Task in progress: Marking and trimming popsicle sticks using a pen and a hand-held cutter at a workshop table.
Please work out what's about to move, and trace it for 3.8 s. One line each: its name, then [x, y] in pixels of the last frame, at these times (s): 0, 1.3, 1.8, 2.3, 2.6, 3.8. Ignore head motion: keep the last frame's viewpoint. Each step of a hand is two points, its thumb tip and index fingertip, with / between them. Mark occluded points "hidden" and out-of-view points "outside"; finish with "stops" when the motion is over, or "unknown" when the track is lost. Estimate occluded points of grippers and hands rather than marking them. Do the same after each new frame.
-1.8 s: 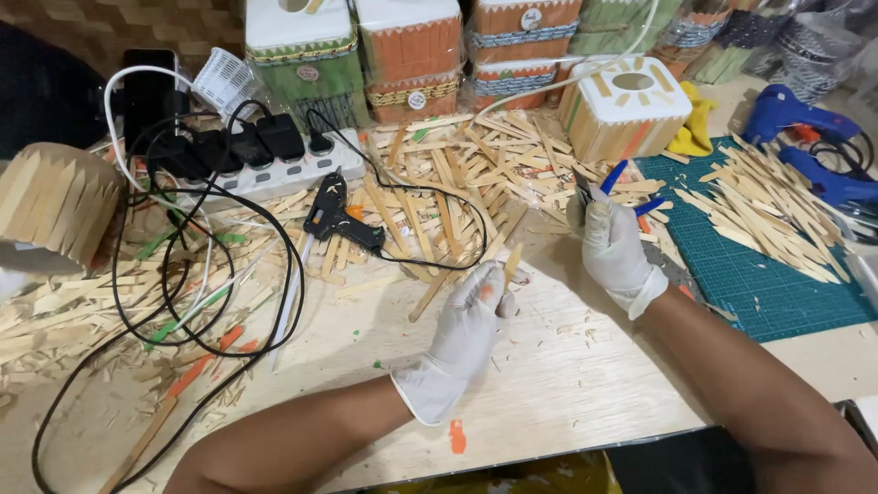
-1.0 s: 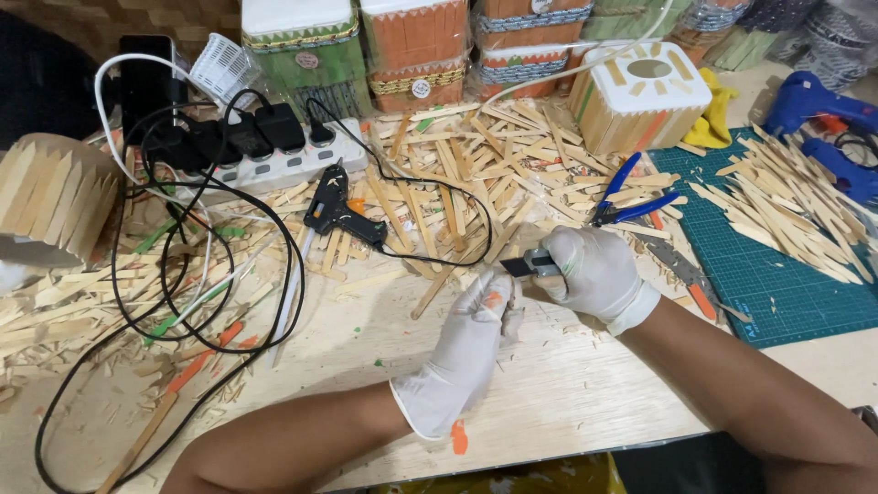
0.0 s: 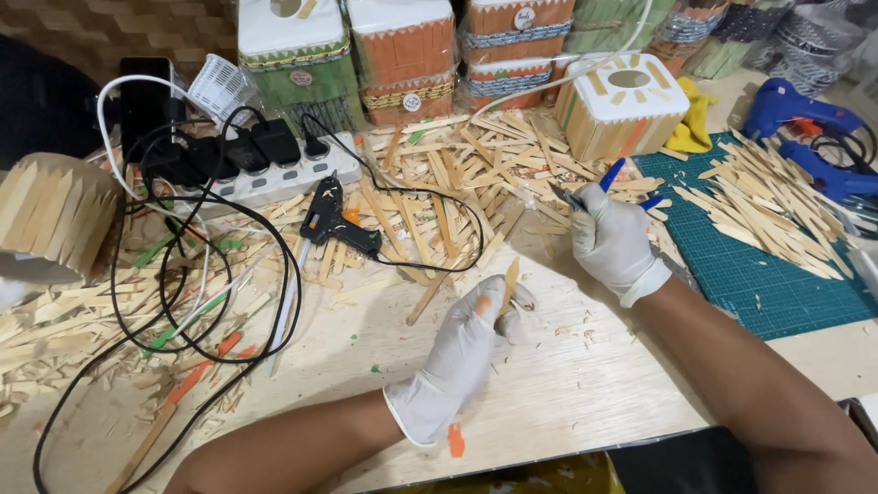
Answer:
utility knife with dark blade: [575, 202] [533, 263] [597, 176] [559, 208] [546, 223] [719, 182]
wooden popsicle stick: [509, 287] [509, 291] [523, 310] [509, 286] [512, 291] hidden
left hand: [494, 285]/[521, 308] [508, 290]/[504, 301] [520, 318]/[528, 338] [515, 273]/[521, 257] [525, 270]/[519, 257] [495, 279]/[509, 275]
right hand: [578, 212]/[581, 207] [525, 264]/[547, 244] [600, 186]/[610, 184] [520, 233]/[532, 237] [494, 253]/[513, 253] [707, 195]/[721, 186]

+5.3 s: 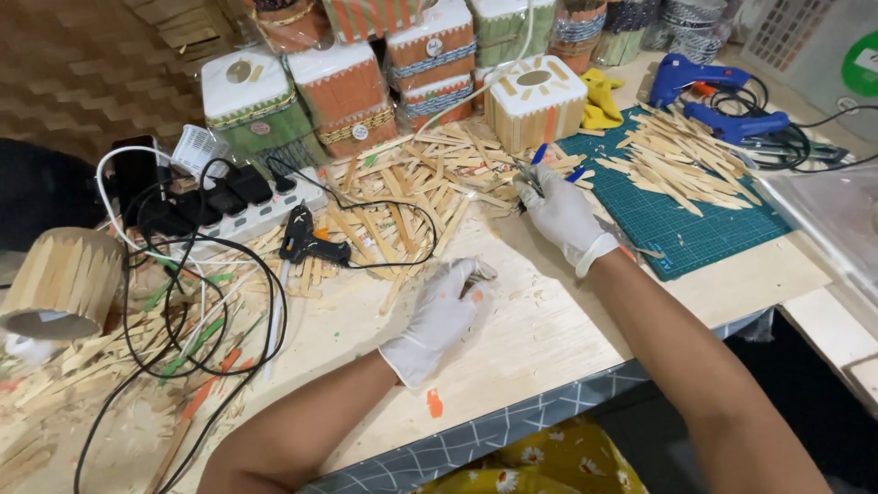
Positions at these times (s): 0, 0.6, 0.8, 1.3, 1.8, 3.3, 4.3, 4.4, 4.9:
utility knife with dark blade: [531, 178] [501, 183] [505, 178] [504, 181] [489, 186] [498, 193] [475, 197] stops
wooden popsicle stick: hidden hidden hidden hidden hidden [395, 148] [440, 204] [440, 205] [452, 233]
left hand: [490, 287]/[493, 272] [484, 293]/[488, 279] [486, 293]/[490, 279] [402, 231]/[397, 236] [400, 222]/[402, 204] [401, 160]/[400, 161] [443, 201]/[452, 204] [443, 200]/[452, 199] [456, 204]/[461, 198]
right hand: [516, 189]/[519, 180] [512, 201]/[509, 179] [515, 199]/[513, 179] [516, 201]/[512, 179] [506, 208]/[496, 179] [506, 209]/[501, 190] [483, 203]/[483, 199] stops

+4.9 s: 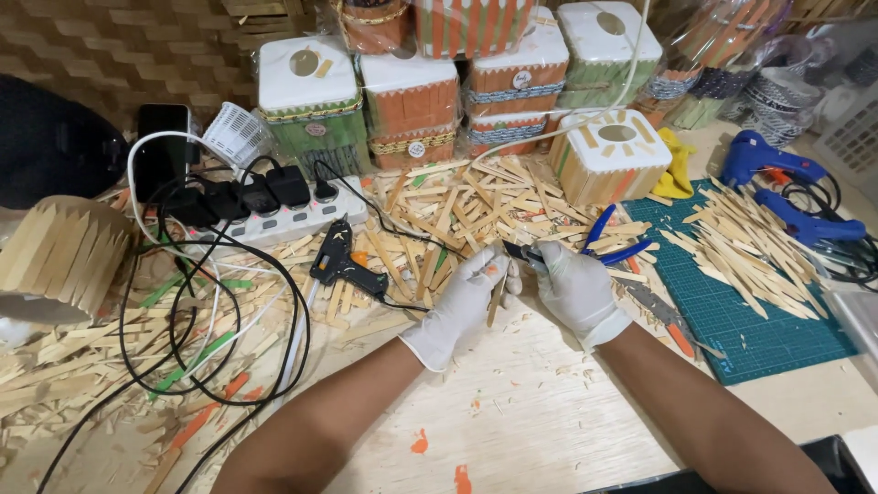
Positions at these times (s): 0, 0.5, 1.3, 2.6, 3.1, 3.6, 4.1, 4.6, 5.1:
utility knife with dark blade: [528, 255] [527, 272] [552, 262] [530, 282] [575, 247] [534, 283] [534, 286] [600, 227] [581, 257]
wooden popsicle stick: [498, 288] [505, 284] [507, 276] [509, 292] [518, 295] [517, 297] [518, 305] [527, 290] [530, 277]
left hand: [509, 259]/[516, 252] [511, 284]/[506, 299] [503, 268]/[517, 280] [513, 296]/[513, 309] [516, 294]/[525, 318] [515, 294]/[526, 306] [517, 299]/[523, 315] [524, 293]/[528, 311] [519, 282]/[519, 268]
right hand: [538, 263]/[542, 261] [531, 271]/[535, 264] [560, 267]/[563, 268] [539, 276]/[542, 273] [577, 257]/[572, 251] [542, 283]/[540, 281] [540, 279]/[547, 274] [584, 235]/[566, 249] [527, 271]/[540, 265]

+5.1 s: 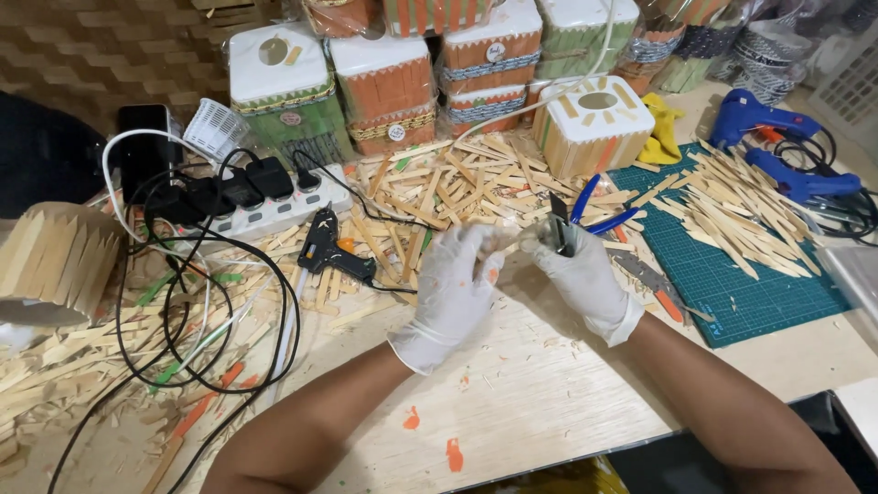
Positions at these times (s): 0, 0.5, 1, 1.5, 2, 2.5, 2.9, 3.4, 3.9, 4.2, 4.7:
utility knife with dark blade: [561, 226] [515, 306] [547, 231] [527, 244] [524, 251] [522, 247] [575, 195] [524, 238] [519, 242] [521, 247] [576, 200]
wooden popsicle stick: [510, 250] [490, 258] [492, 234] [498, 255] [503, 265] [498, 270] [504, 283] [482, 257] [490, 256] [497, 262] [509, 283]
left hand: [499, 255]/[497, 241] [491, 237]/[483, 236] [495, 242]/[502, 249] [503, 255]/[507, 275] [511, 264]/[503, 284] [505, 266]/[495, 289] [507, 286]/[499, 310] [485, 241]/[503, 262] [500, 252]/[504, 262] [503, 264]/[503, 274] [513, 272]/[519, 295]
right hand: [508, 245]/[521, 238] [505, 289]/[496, 268] [539, 248]/[545, 243] [524, 260]/[541, 247] [518, 264]/[539, 251] [518, 259]/[544, 243] [565, 206]/[590, 202] [522, 255]/[540, 243] [516, 257]/[537, 246] [517, 259]/[540, 247] [572, 209]/[586, 208]

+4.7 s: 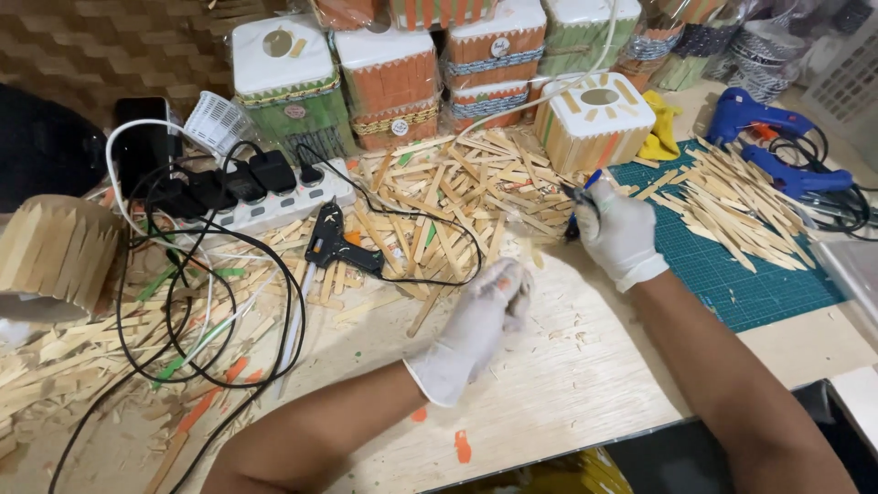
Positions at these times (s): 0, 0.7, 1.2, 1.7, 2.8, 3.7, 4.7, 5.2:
utility knife with dark blade: [580, 198] [533, 247] [532, 244] [555, 214] [527, 245] [579, 184] [560, 215] [617, 182]
wooden popsicle stick: [519, 279] [510, 261] [512, 262] [504, 245] [504, 265] [508, 262] [525, 237] hidden
left hand: [522, 268]/[529, 291] [509, 260]/[518, 272] [513, 264]/[513, 275] [494, 248]/[509, 250] [510, 257]/[518, 266] [514, 255]/[508, 251] [500, 243]/[492, 223] [484, 251]/[484, 227]
right hand: [577, 206]/[589, 205] [531, 259]/[542, 248] [526, 252]/[547, 238] [552, 224]/[564, 223] [523, 259]/[548, 246] [582, 191]/[577, 219] [527, 245]/[548, 249] [742, 194]/[745, 196]

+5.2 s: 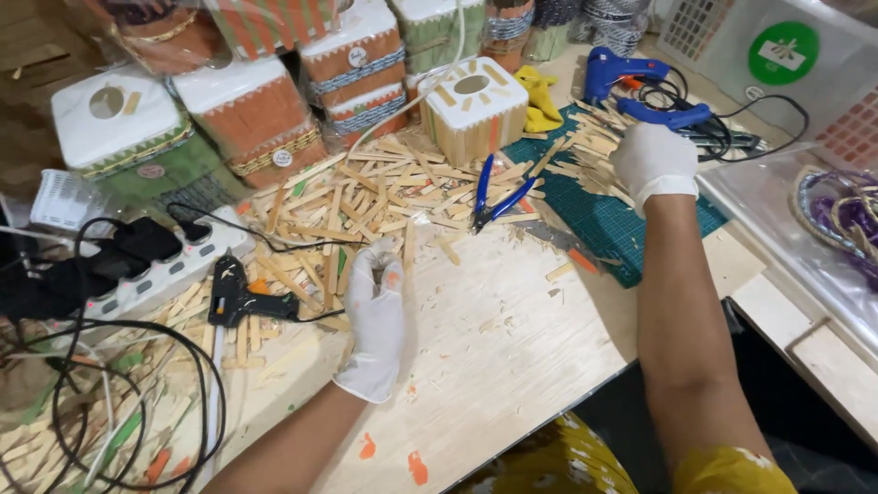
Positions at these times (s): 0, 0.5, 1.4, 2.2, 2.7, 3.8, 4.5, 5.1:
utility knife with dark blade: [511, 168] [552, 128] [530, 136] [524, 132] [523, 136] [456, 216] [448, 227] [495, 161]
wooden popsicle stick: hidden hidden hidden hidden [389, 175] [418, 241] [429, 242] [473, 280]
left hand: [399, 267]/[393, 244] [367, 235]/[383, 225] [382, 191]/[382, 183] [392, 177]/[392, 173] [381, 183]/[387, 177] [417, 242]/[433, 246] [431, 247]/[440, 251] [473, 295]/[477, 308]
right hand: [626, 152]/[631, 152] [553, 136]/[568, 142] [540, 154]/[551, 144] [533, 156]/[542, 143] [531, 157]/[542, 147] [459, 223]/[461, 216] [453, 238]/[469, 231] [492, 167]/[512, 170]

